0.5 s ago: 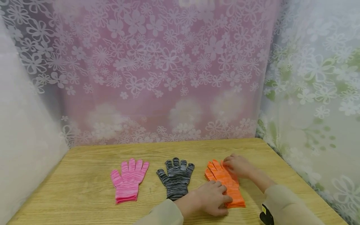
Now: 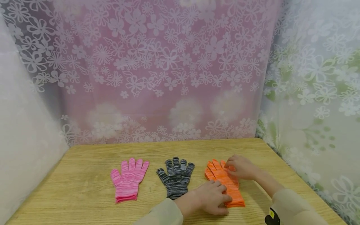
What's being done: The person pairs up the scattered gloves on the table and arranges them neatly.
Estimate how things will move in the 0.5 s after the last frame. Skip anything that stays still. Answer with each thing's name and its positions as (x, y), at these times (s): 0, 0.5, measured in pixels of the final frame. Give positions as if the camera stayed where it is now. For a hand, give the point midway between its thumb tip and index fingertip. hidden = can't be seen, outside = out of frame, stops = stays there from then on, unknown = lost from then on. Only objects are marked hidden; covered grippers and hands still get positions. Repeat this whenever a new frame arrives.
left hand: (233, 206) (226, 189)
right hand: (229, 171) (230, 179)

